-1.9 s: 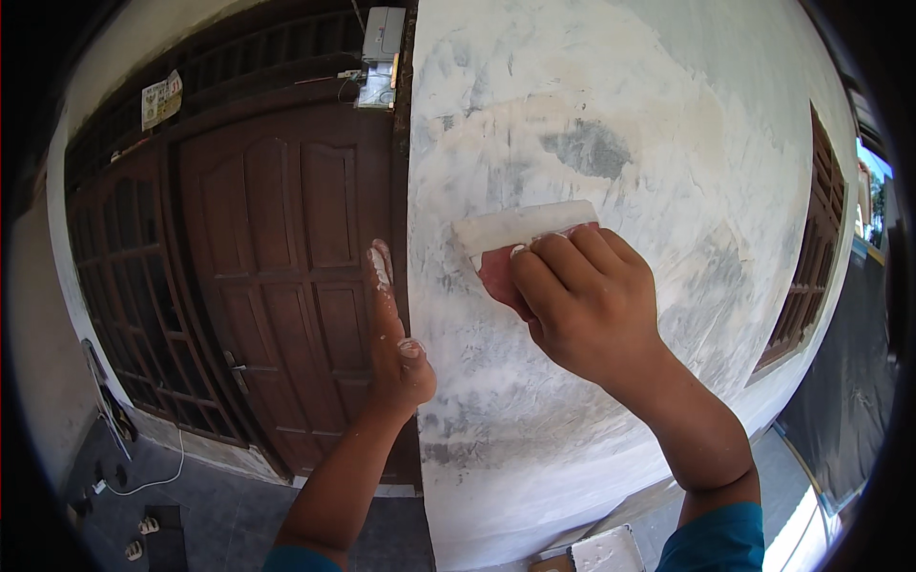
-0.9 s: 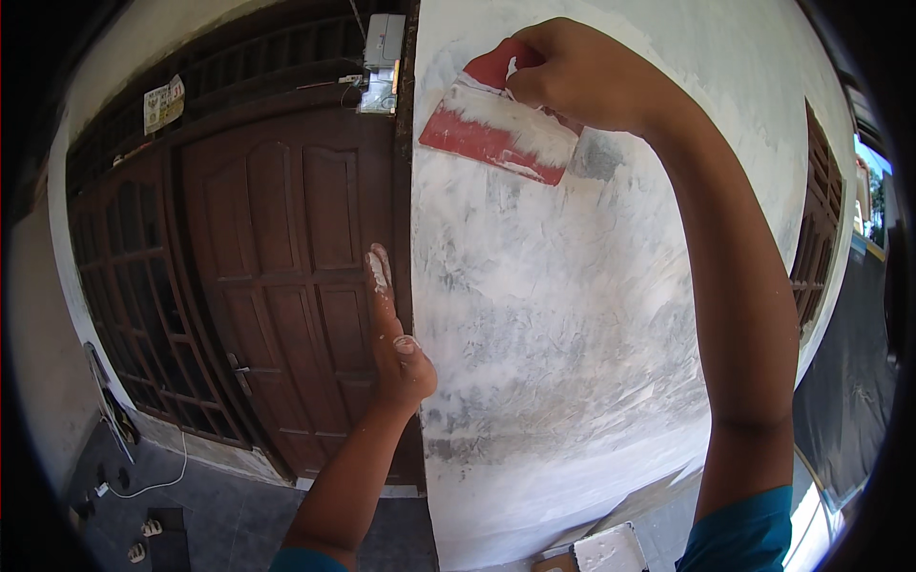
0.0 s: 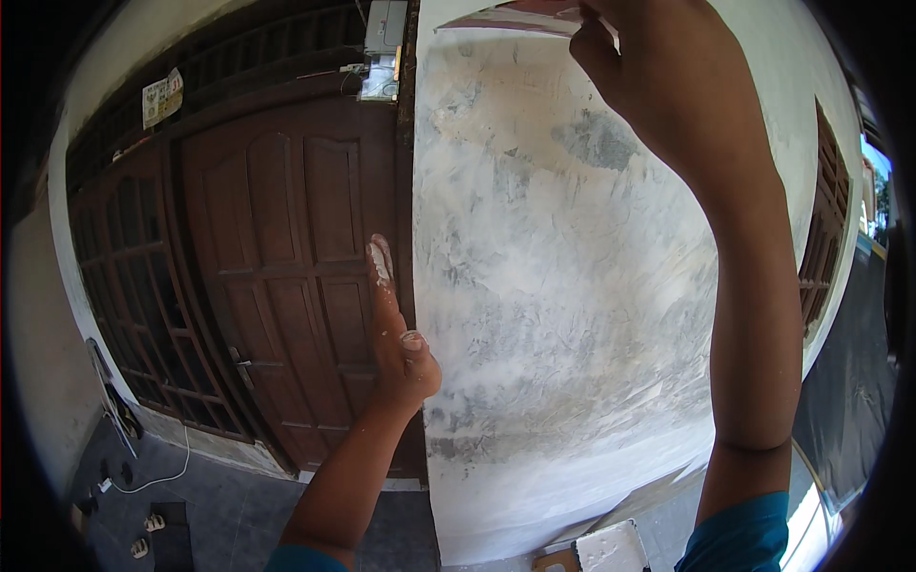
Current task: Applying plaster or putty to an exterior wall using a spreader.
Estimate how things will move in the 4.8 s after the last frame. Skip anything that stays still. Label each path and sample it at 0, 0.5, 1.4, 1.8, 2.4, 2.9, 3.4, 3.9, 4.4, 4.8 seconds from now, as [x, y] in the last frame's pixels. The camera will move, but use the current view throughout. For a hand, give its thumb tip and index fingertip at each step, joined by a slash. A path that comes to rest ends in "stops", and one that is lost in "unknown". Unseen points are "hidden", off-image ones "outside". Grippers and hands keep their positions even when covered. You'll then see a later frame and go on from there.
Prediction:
red plastic putty spreader: [527, 16] [498, 221] [479, 100] [472, 69] [530, 460] [603, 543] outside outside outside outside
right hand: [582, 28]/[576, 13] [510, 217]/[534, 223] [525, 108]/[528, 110] [519, 71]/[521, 84] [539, 472]/[539, 465] [615, 549]/[611, 539] outside [620, 571]/outside outside outside

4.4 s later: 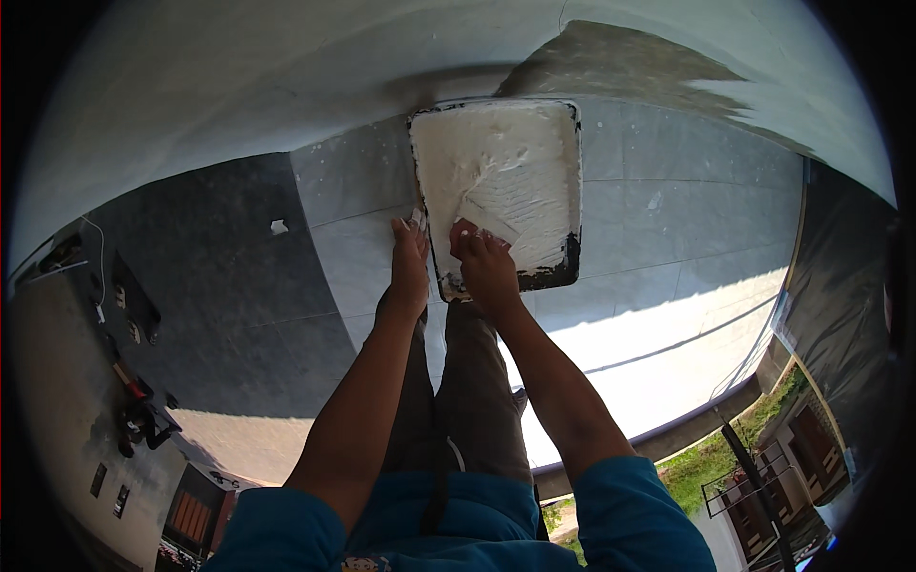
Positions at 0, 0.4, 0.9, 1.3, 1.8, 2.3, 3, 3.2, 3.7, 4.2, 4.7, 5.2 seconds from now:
red plastic putty spreader: [479, 227] [498, 214] [455, 210] [488, 183] [491, 228] [497, 215] [479, 213] [457, 218] [465, 211] [465, 219] [463, 219] [479, 211]
right hand: [469, 255]/[467, 231] [514, 218]/[514, 210] [465, 213]/[467, 205] [495, 209]/[492, 190] [489, 259]/[480, 237] [503, 239]/[500, 220] [489, 227]/[479, 207] [472, 246]/[460, 221] [481, 232]/[477, 220] [469, 233]/[469, 220] [474, 236]/[472, 224] [483, 218]/[487, 216]

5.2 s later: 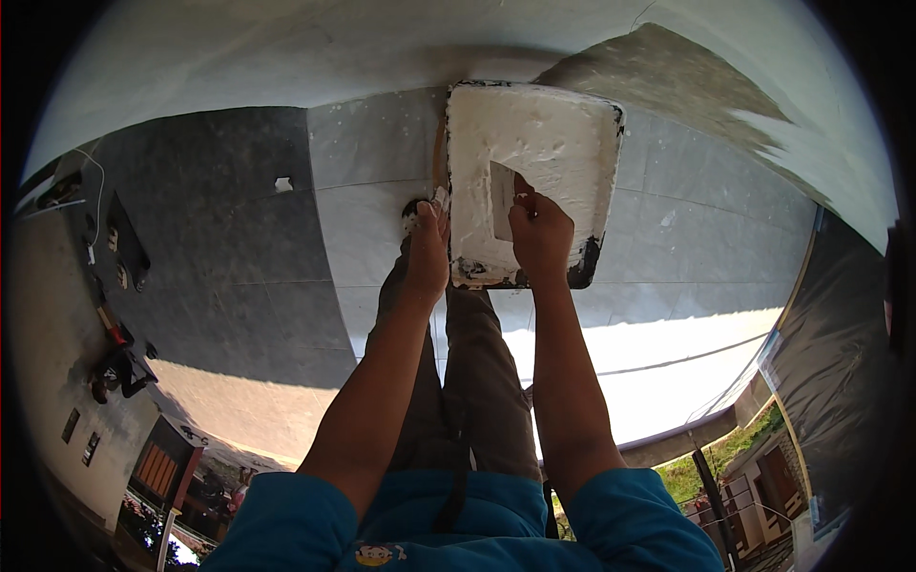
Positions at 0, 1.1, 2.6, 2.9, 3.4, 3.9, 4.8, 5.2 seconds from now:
red plastic putty spreader: [508, 199] [508, 197] [488, 209] [494, 209] [514, 200] [488, 214] [484, 212] [482, 219]
right hand: [512, 207]/[515, 205] [516, 202]/[519, 195] [502, 213]/[510, 210] [509, 210]/[515, 209] [522, 207]/[529, 203] [506, 215]/[502, 209] [495, 208]/[498, 206] [497, 217]/[494, 216]

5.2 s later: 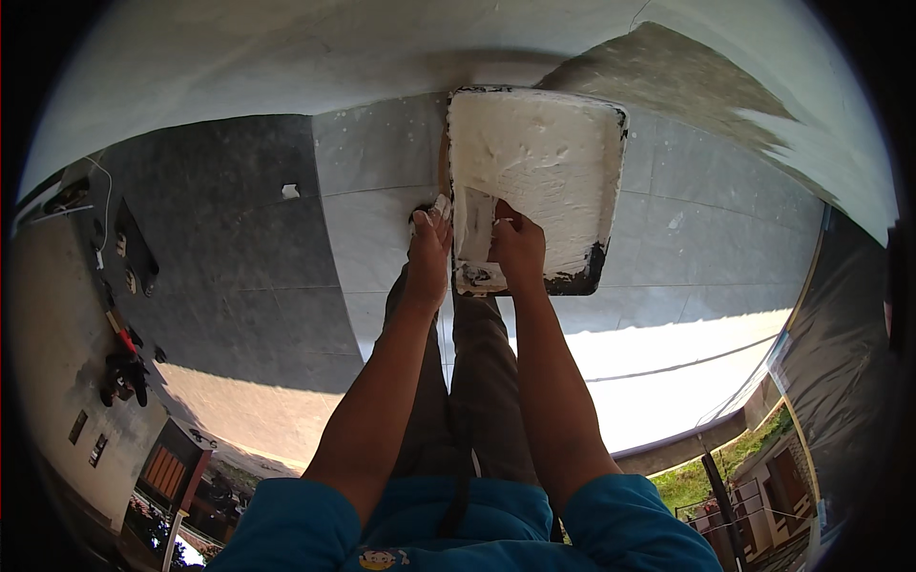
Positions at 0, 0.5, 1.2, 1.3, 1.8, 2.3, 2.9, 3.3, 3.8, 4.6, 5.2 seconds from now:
red plastic putty spreader: [484, 226] [512, 226] [533, 220] [532, 222] [565, 247] [650, 259] [822, 278] [856, 264] [883, 294] hidden hidden
right hand: [498, 223]/[496, 222] [533, 231]/[523, 222] [549, 232]/[543, 218] [550, 238]/[545, 219] [583, 280]/[587, 232] [658, 297]/[671, 245] [820, 308]/[830, 258] [854, 291]/[861, 250] [879, 314]/[883, 289] unknown

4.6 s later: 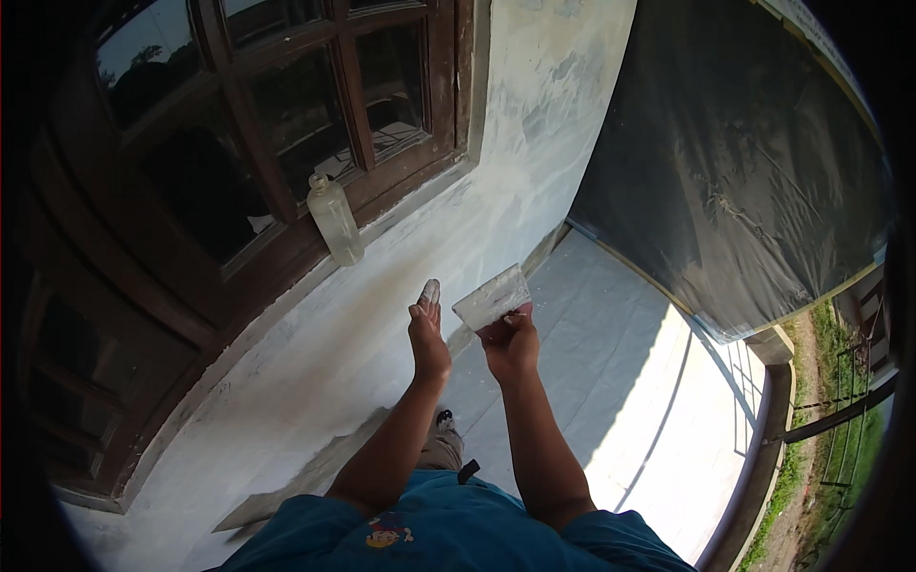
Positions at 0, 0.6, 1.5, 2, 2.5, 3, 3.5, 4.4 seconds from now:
red plastic putty spreader: [495, 302] [529, 184] [519, 151] [523, 135] [526, 92] [557, 69] [571, 75] [526, 128]
left hand: [407, 303]/[428, 281] [481, 185]/[464, 158] [470, 170]/[448, 156] [458, 174]/[441, 154] [468, 179]/[439, 156] [465, 179]/[433, 157] [470, 176]/[439, 155] [452, 177]/[432, 174]
right hand: [508, 316]/[505, 289] [542, 194]/[534, 180] [537, 159]/[520, 147] [541, 146]/[536, 136] [517, 114]/[526, 99] [554, 91]/[558, 80] [566, 95]/[569, 85] [540, 145]/[540, 128]

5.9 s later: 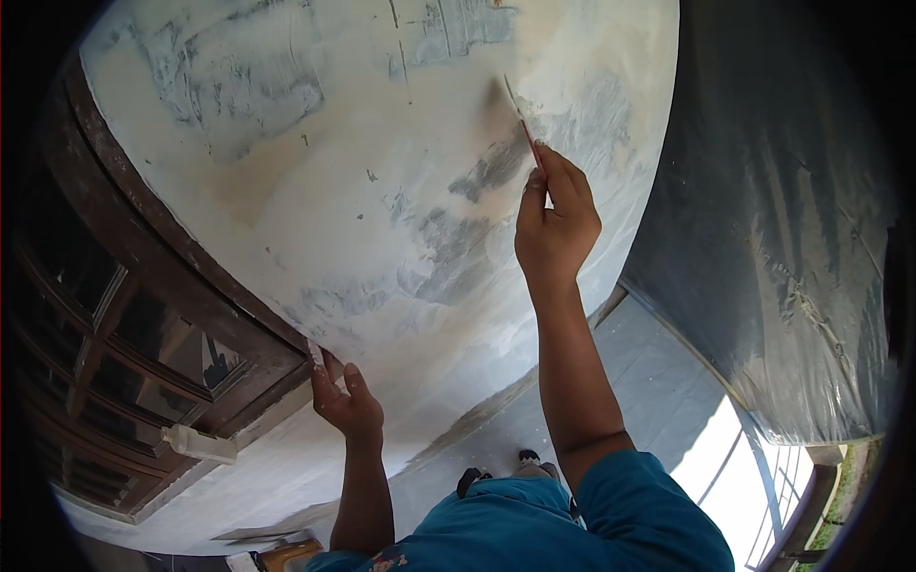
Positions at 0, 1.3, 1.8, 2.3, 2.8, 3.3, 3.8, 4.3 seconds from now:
red plastic putty spreader: [527, 132] [487, 235] [584, 130] [592, 126] [554, 186] [519, 245] [493, 294] [462, 291]
left hand: [346, 369]/[316, 345] [338, 378]/[301, 365] [332, 375]/[304, 361] [334, 374]/[303, 361] [333, 376]/[301, 363] [333, 377]/[300, 362] [332, 375]/[298, 362] [391, 355]/[344, 324]
right hand: [529, 189]/[529, 161] [484, 266]/[484, 246] [590, 170]/[592, 147] [587, 178]/[592, 148] [570, 226]/[569, 199] [542, 276]/[540, 254] [518, 312]/[514, 293] [479, 321]/[477, 303]

